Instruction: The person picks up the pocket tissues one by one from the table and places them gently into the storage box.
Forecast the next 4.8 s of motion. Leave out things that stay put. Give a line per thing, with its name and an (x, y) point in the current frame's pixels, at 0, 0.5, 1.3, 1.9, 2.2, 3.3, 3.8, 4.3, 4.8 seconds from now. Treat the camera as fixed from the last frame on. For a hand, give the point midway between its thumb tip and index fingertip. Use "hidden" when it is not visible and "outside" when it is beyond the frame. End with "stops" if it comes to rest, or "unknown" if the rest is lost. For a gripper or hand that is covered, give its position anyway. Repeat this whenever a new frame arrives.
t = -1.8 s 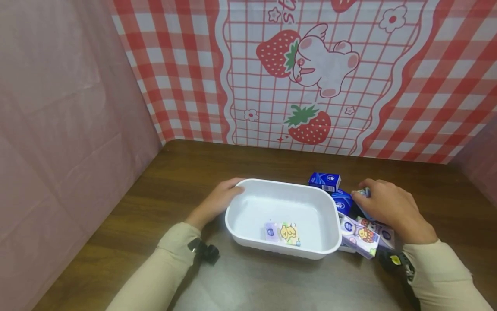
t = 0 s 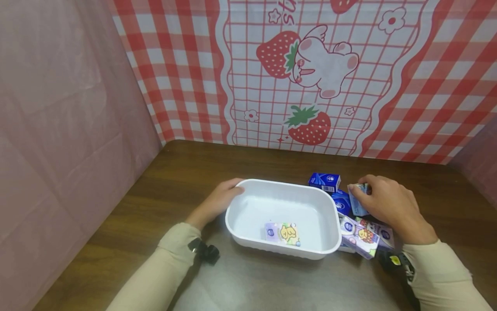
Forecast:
light blue cartoon tissue pack: (358, 201) (356, 199) (356, 195) (355, 195) (355, 195) (354, 194) (353, 193) (352, 193) (349, 192)
right hand: (356, 187) (355, 184) (356, 181) (355, 181) (355, 180) (354, 179) stops

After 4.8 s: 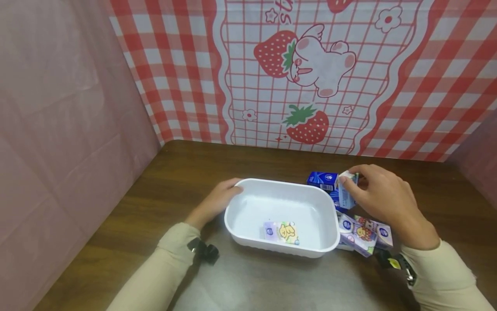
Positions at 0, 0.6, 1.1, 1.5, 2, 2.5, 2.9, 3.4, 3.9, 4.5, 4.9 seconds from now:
light blue cartoon tissue pack: (347, 191) (345, 191) (343, 191) (340, 192) (335, 190) (327, 193) (323, 194) (320, 193) (317, 193) (313, 197) (312, 200)
right hand: (348, 176) (346, 176) (343, 177) (340, 177) (335, 180) (326, 185) (322, 189) (319, 191) (316, 193) (311, 197) (311, 199)

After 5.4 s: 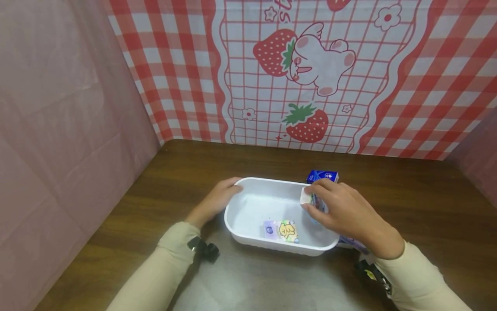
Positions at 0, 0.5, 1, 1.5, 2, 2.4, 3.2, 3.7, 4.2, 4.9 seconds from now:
light blue cartoon tissue pack: (311, 202) (310, 206) (311, 207) (311, 207) (310, 207) (310, 207) (295, 208) stops
right hand: (308, 200) (306, 204) (306, 204) (306, 204) (306, 204) (306, 204) (306, 202) (309, 200) (313, 199) (319, 195)

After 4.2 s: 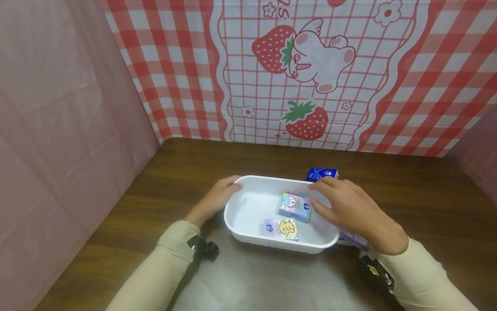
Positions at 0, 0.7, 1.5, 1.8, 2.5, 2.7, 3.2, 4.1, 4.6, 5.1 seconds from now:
right hand: (312, 197) (319, 193) (331, 184) (337, 184) (338, 186) (338, 186) (336, 184) (330, 182) stops

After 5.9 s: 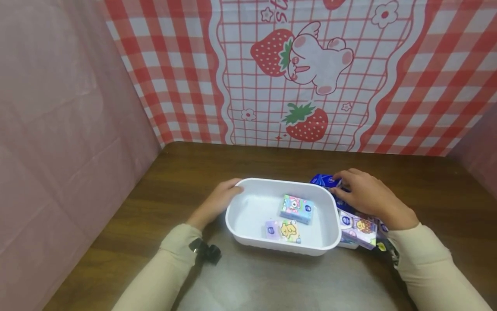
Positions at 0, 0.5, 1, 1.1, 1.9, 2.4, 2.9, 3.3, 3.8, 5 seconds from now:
right hand: (335, 186) (335, 187) (335, 186) (334, 186) (335, 185) (336, 183) (338, 182) (339, 181) (341, 180) (342, 176)

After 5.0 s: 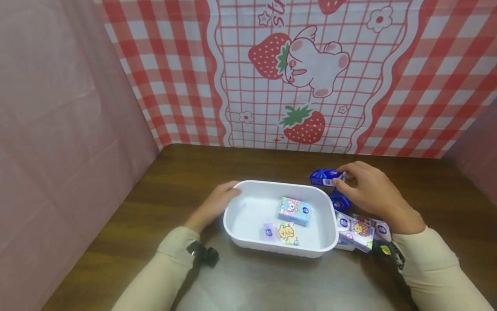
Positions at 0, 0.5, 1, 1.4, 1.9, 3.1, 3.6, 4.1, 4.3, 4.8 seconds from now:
dark blue tissue pack: (326, 177) (325, 177) (325, 176) (325, 176) (329, 172) (322, 177) (317, 180) (313, 183) (311, 185) (307, 190)
right hand: (339, 178) (339, 178) (338, 177) (339, 176) (344, 174) (336, 178) (331, 181) (328, 184) (326, 185) (321, 188)

